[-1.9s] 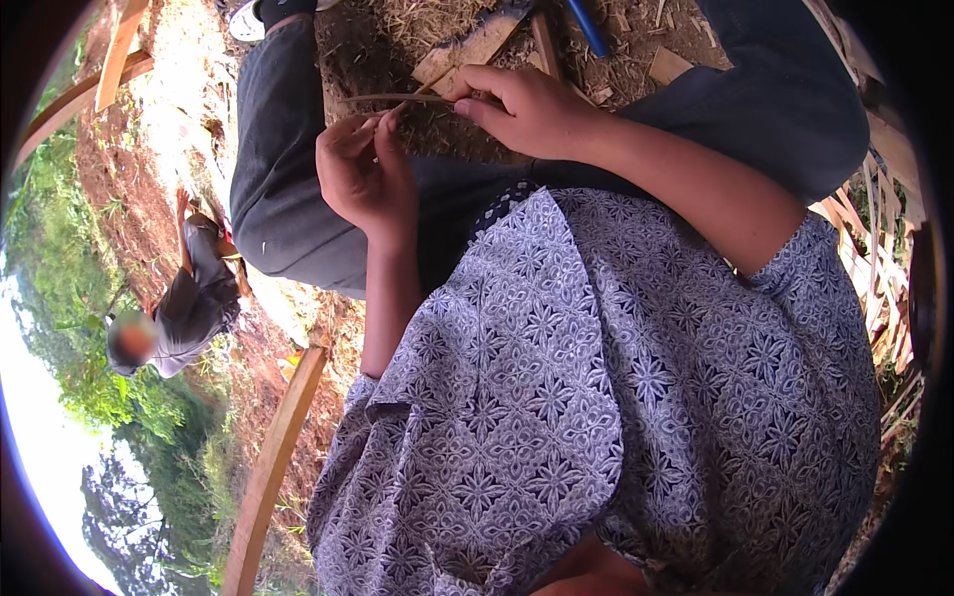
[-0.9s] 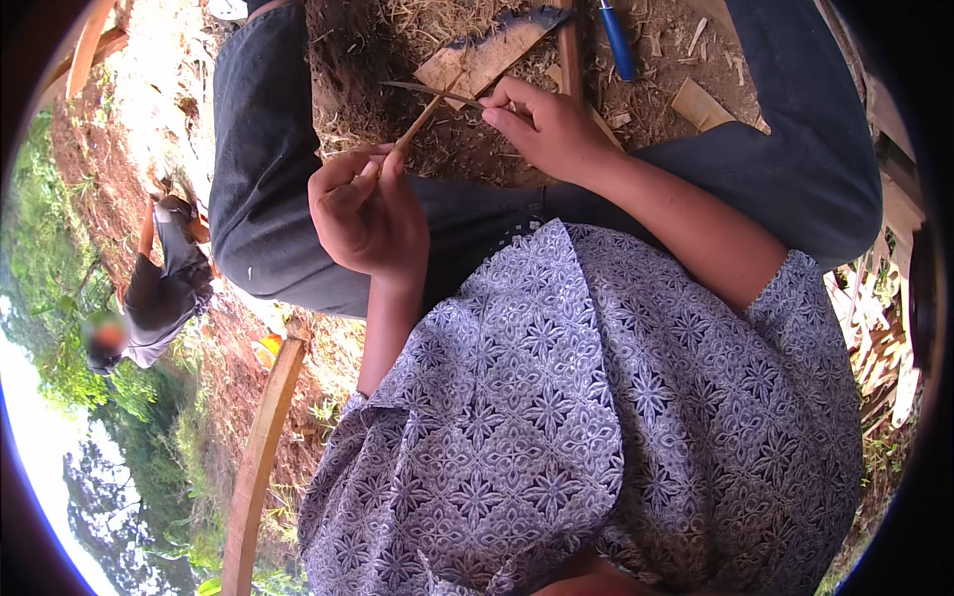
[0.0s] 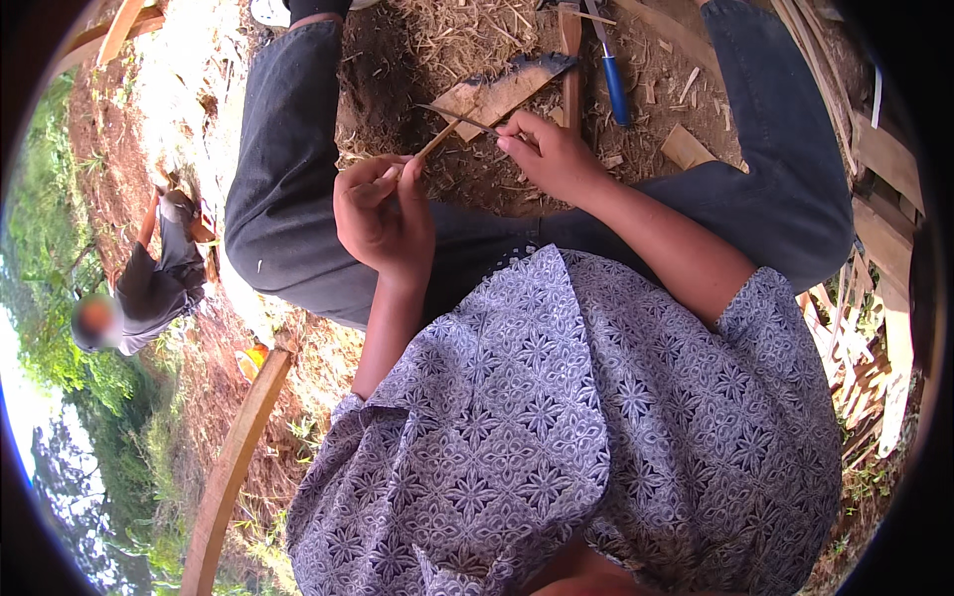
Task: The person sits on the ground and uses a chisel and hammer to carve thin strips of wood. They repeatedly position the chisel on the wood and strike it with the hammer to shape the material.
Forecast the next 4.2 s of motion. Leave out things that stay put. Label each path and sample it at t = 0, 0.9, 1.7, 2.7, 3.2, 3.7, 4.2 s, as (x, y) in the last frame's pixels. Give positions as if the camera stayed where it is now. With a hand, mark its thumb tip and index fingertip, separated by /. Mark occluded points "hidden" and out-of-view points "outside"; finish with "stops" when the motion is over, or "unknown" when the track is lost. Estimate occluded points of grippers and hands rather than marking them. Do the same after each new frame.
curved knife with wooden handle: (480, 125) (446, 138) (474, 127) (473, 125) (454, 136) (442, 143) (455, 133)
right hand: (502, 142)/(505, 136) (475, 158)/(481, 148) (487, 148)/(492, 139) (498, 146)/(502, 139) (479, 154)/(482, 145) (473, 163)/(478, 155) (485, 153)/(490, 147)

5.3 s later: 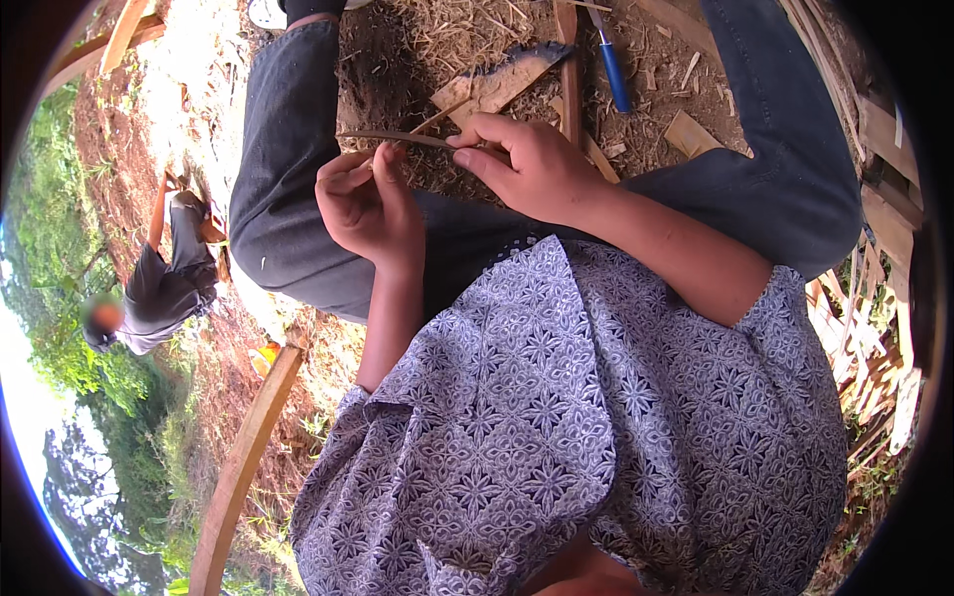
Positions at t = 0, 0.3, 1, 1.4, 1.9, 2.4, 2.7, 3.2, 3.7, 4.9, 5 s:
thin bamboo stick: (411, 134) (418, 133) (409, 136) (415, 135) (412, 139) (415, 135) (421, 136) (422, 132) (438, 139) (430, 141) (430, 139)
curved knife with wooden handle: (429, 140) (430, 142) (444, 129) (435, 139) (451, 125) (436, 139) (464, 122) (443, 131) (475, 117) (454, 131) (427, 149)
left hand: (382, 147)/(366, 166) (388, 155)/(372, 173) (386, 148)/(367, 161) (388, 148)/(370, 159) (391, 149)/(373, 160) (391, 152)/(376, 161) (395, 148)/(382, 164) (395, 145)/(386, 156) (421, 150)/(411, 163) (410, 150)/(401, 159) (410, 154)/(399, 164)
right hand: (461, 158)/(466, 148) (472, 158)/(476, 149) (472, 145)/(479, 143) (471, 147)/(476, 141) (487, 143)/(493, 138) (469, 159)/(473, 150) (484, 137)/(487, 133) (469, 148)/(473, 139) (490, 128)/(498, 122) (481, 147)/(488, 144) (475, 152)/(478, 146)

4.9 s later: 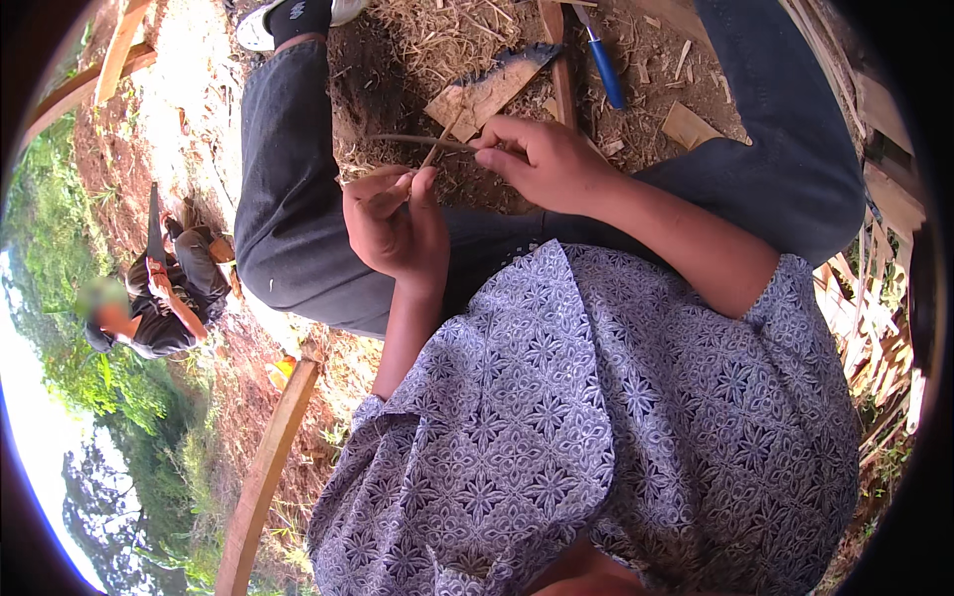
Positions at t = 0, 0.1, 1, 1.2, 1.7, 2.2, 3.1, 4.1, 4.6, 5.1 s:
thin bamboo stick: (429, 158) (429, 156) (429, 156) (428, 156) (427, 157) (425, 159) (432, 159) (387, 149) (368, 152) (366, 158)
curved knife with wooden handle: (453, 145) (428, 165) (444, 144) (459, 133) (439, 148) (448, 144) (448, 145) (429, 130) (484, 123) (447, 133)
left hand: (410, 168)/(401, 179) (411, 172)/(400, 183) (410, 172)/(401, 183) (406, 168)/(398, 178) (406, 172)/(399, 182) (405, 174)/(398, 185) (411, 166)/(405, 173) (362, 149)/(352, 158) (338, 151)/(337, 162) (334, 154)/(332, 172)
right hand: (481, 159)/(488, 155) (476, 165)/(479, 158) (475, 156)/(484, 152) (483, 144)/(492, 141) (471, 160)/(479, 153) (486, 148)/(494, 144) (475, 153)/(482, 148) (460, 146)/(450, 127) (499, 126)/(494, 124) (469, 150)/(458, 133)

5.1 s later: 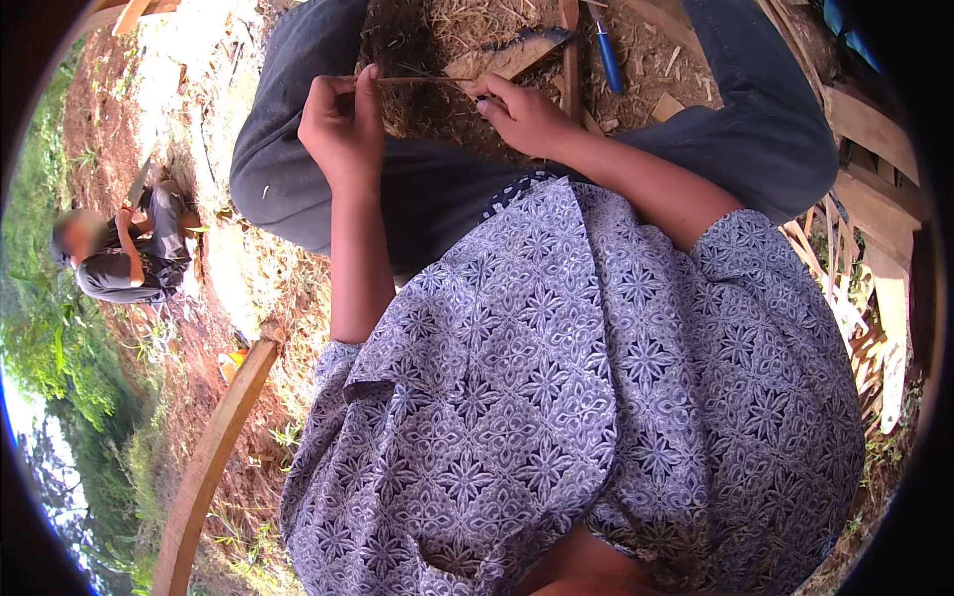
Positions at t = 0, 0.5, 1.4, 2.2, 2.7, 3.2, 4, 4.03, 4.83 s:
thin bamboo stick: (398, 80) (399, 78) (403, 77) (399, 81) (415, 111) (394, 112) (401, 83) (405, 82) (442, 52)
curved knife with wooden handle: (464, 89) (456, 82) (485, 84) (466, 86) (496, 91) (452, 77) (491, 7) (494, 5) hidden
left hand: (369, 70)/(360, 89) (371, 65)/(362, 85) (376, 54)/(361, 82) (367, 62)/(347, 101) (390, 126)/(362, 138) (371, 145)/(357, 154) (367, 167)/(365, 175) (371, 168)/(369, 175) (412, 128)/(409, 140)
right hand: (482, 107)/(473, 92) (486, 102)/(482, 90) (497, 96)/(495, 82) (490, 102)/(487, 89) (508, 102)/(506, 88) (472, 88)/(471, 76) (471, 11)/(469, 33) (470, 7)/(468, 31) outside/(521, 9)

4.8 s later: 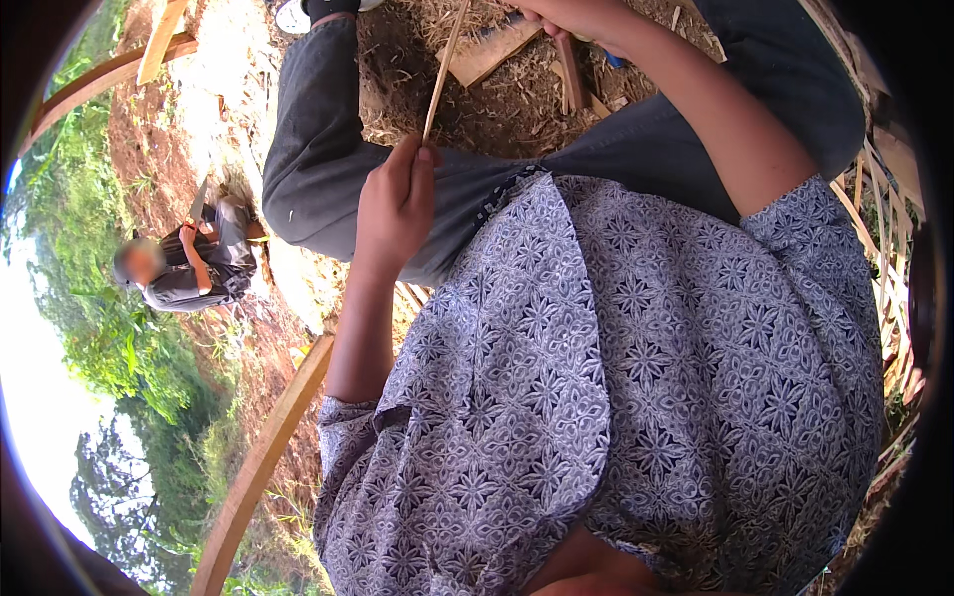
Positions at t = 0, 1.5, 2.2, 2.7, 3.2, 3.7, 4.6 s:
thin bamboo stick: (444, 67) (494, 40) (495, 46) (492, 49) (511, 25) (491, 52) (424, 95)
curved knife with wooden handle: hidden (537, 12) (550, 31) (549, 32) outside outside (525, 17)
left hand: (428, 150)/(429, 161) (466, 102)/(456, 91) (460, 103)/(454, 89) (450, 89)/(451, 83) (455, 75)/(447, 77) (414, 120)/(405, 109) (333, 136)/(339, 120)
right hand: outside/(519, 4) (548, 33)/(556, 23) (558, 45)/(577, 44) (561, 46)/(571, 38) outside outside (550, 57)/(549, 54)

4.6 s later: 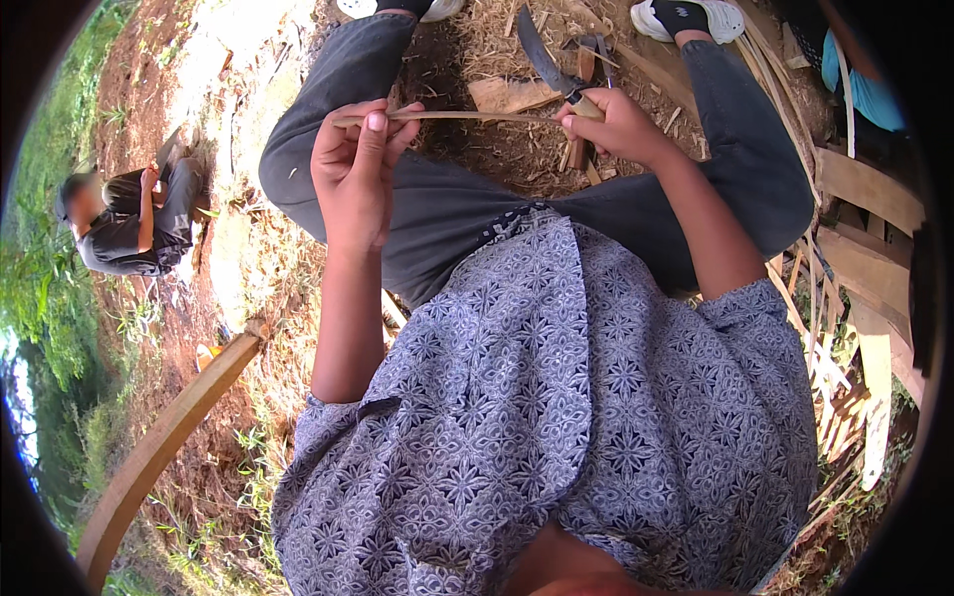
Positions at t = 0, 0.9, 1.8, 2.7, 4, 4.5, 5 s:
thin bamboo stick: (455, 115) (427, 109) (425, 128) (445, 81) (502, 103) (485, 80) (479, 96)
curved knife with wooden handle: (560, 82) (527, 88) (534, 103) (605, 39) (634, 73) stops
left hand: (371, 114)/(382, 103) (333, 98)/(343, 95) (314, 97)/(332, 89) (337, 85)/(351, 102) (469, 115)/(460, 114) (460, 81)/(452, 78) (455, 106)/(445, 102)
right hand: (564, 122)/(561, 120) (532, 126)/(545, 134) (546, 170)/(540, 175) (571, 80)/(570, 80) (593, 94)/(605, 79) (585, 103)/(594, 87) (592, 89)/(606, 77)

